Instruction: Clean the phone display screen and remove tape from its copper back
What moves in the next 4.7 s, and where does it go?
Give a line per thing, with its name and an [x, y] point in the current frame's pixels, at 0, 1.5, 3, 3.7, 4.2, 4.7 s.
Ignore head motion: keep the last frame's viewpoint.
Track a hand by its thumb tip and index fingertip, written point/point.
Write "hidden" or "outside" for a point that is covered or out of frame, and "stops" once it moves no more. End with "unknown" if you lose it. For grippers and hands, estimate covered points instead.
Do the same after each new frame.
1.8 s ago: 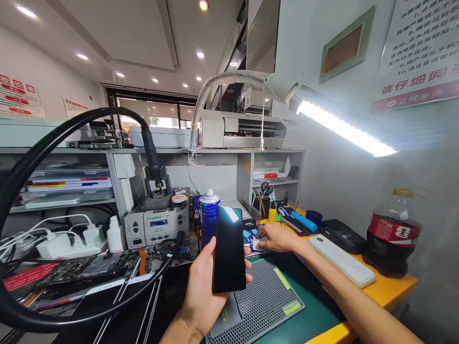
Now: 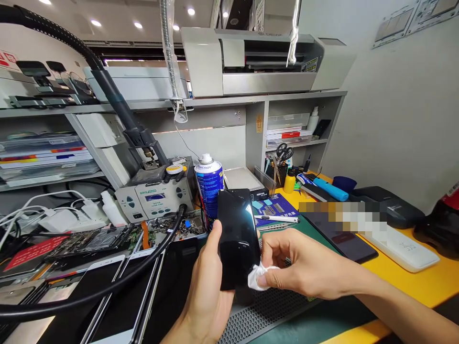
black phone display screen: [237, 239] [252, 248] [249, 244] [257, 247] [254, 248] [253, 244]
white cleaning wipe: [260, 277] [264, 224] [254, 253] [258, 226] [247, 248] [250, 256]
left hand: [225, 223]/[242, 221] [237, 224]/[271, 244] [230, 222]/[265, 229] [231, 224]/[272, 231] [231, 225]/[268, 227] [230, 226]/[266, 233]
right hand: [258, 281]/[274, 274] [257, 227]/[269, 205] [243, 259]/[249, 239] [246, 225]/[250, 237] [238, 249]/[242, 230] [238, 258]/[245, 228]

